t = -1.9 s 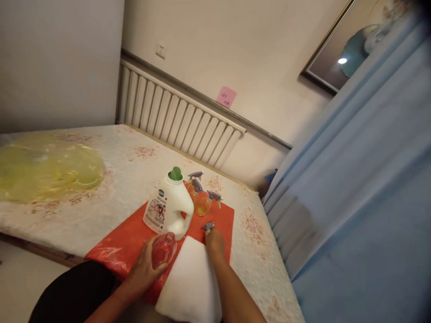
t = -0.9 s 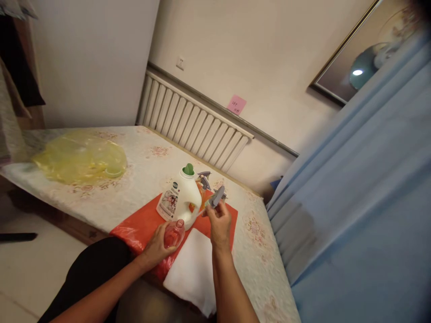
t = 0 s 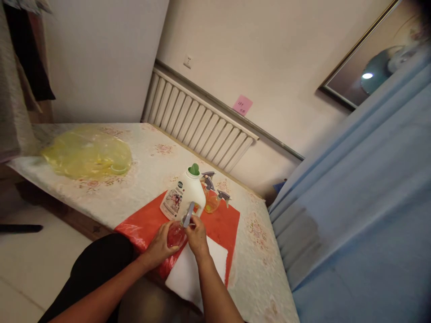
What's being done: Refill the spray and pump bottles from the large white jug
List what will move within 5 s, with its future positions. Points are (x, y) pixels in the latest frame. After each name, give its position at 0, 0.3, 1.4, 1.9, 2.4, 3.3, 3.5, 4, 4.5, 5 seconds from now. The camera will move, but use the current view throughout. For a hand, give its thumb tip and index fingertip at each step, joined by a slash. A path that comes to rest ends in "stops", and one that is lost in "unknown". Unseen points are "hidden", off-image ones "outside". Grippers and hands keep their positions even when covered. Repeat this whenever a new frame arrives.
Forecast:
right hand: (185, 224)/(182, 218) (183, 224)/(185, 220) (181, 224)/(186, 220) (194, 225)/(201, 214) (185, 220)/(184, 217) (196, 218)/(183, 214) (193, 219)/(183, 215) (186, 220)/(187, 219) (185, 227)/(184, 217) (179, 225)/(184, 220)

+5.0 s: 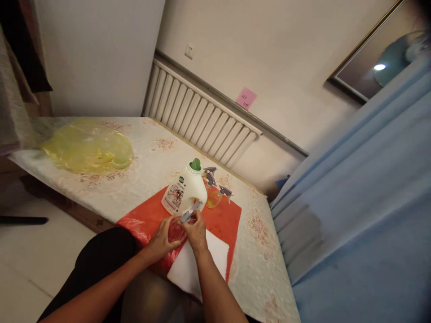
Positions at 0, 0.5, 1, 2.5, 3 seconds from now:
right hand: (180, 220)/(186, 215) (180, 220)/(186, 216) (182, 220)/(186, 216) (175, 230)/(184, 216) (177, 232)/(186, 220)

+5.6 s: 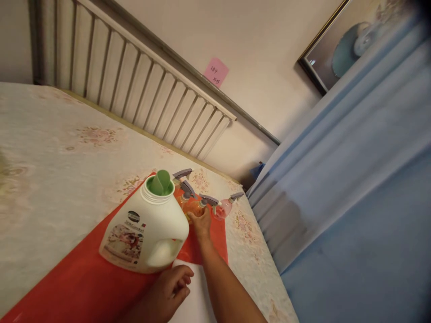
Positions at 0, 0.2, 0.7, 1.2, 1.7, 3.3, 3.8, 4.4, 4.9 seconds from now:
yellow translucent bottle: (195, 212) (197, 211) (209, 237) (196, 277) (193, 295) outside outside outside outside
gray spray head of the yellow bottle: (209, 201) (213, 201) (236, 223) (239, 258) (244, 277) (239, 309) (239, 305) (218, 298) (205, 292)
left hand: (186, 290)/(193, 280) (185, 292)/(193, 282) (190, 287)/(190, 259) (190, 293)/(201, 257) (184, 312)/(199, 271) outside/(186, 295) outside/(189, 310) outside/(191, 310) unknown
right hand: (190, 212)/(199, 205) (193, 210)/(199, 207) (209, 236)/(215, 231) (205, 277)/(210, 257) (222, 260)/(215, 265) (208, 285)/(198, 291) (211, 284)/(198, 293) (189, 292)/(180, 299) (177, 307)/(179, 290)

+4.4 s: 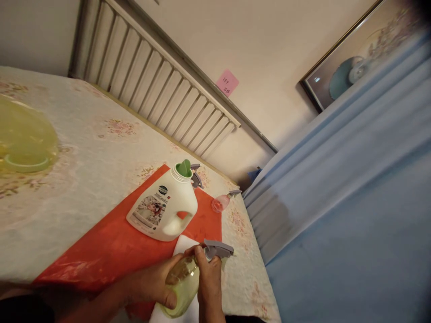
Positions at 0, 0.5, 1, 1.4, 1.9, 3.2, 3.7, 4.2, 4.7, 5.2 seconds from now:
yellow translucent bottle: (181, 284) (180, 272) (180, 262) (175, 256) (169, 255) (168, 256) (170, 261) (168, 262) (166, 243) (165, 237)
gray spray head of the yellow bottle: (218, 249) (209, 245) (212, 239) (238, 235) (242, 234) (193, 227) stops
large white jug with green spout: (164, 205) (164, 205) (164, 205) (164, 205) (164, 205) (164, 205) (160, 200) (172, 168) (228, 204) (232, 259)
right hand: (197, 246)/(190, 252) (189, 253)/(190, 246) (199, 247)/(200, 241) (225, 242)/(225, 237) (235, 233)/(233, 237) (194, 219)/(194, 209) (171, 211)/(176, 209) (189, 181)/(195, 183) (246, 207)/(253, 210) (240, 249)/(242, 245)

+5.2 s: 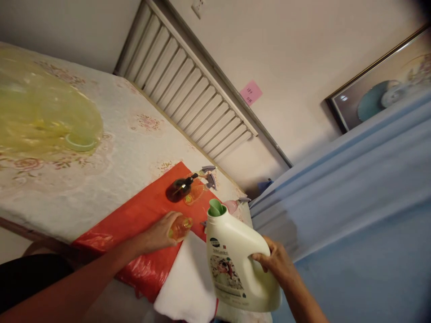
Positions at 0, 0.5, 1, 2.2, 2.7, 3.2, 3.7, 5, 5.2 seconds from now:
large white jug with green spout: (239, 262) (237, 273) (235, 273) (238, 268) stops
right hand: (250, 253)/(251, 250) (241, 263)/(249, 260) (238, 260)/(244, 257) (240, 255)/(244, 251) stops

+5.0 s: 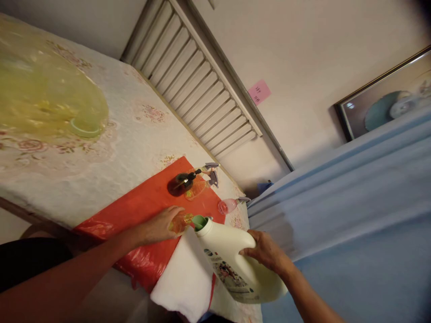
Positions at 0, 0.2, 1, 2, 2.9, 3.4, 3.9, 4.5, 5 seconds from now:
large white jug with green spout: (236, 263) (236, 263) (237, 262) (238, 262) (238, 262) (238, 262) (238, 262) (230, 270) (238, 230)
right hand: (241, 252)/(242, 246) (241, 251)/(242, 246) (241, 251)/(242, 245) (242, 251)/(243, 245) (242, 251)/(243, 246) (242, 251)/(243, 245) (242, 251)/(243, 245) (234, 258)/(239, 255) (253, 232)/(252, 223)

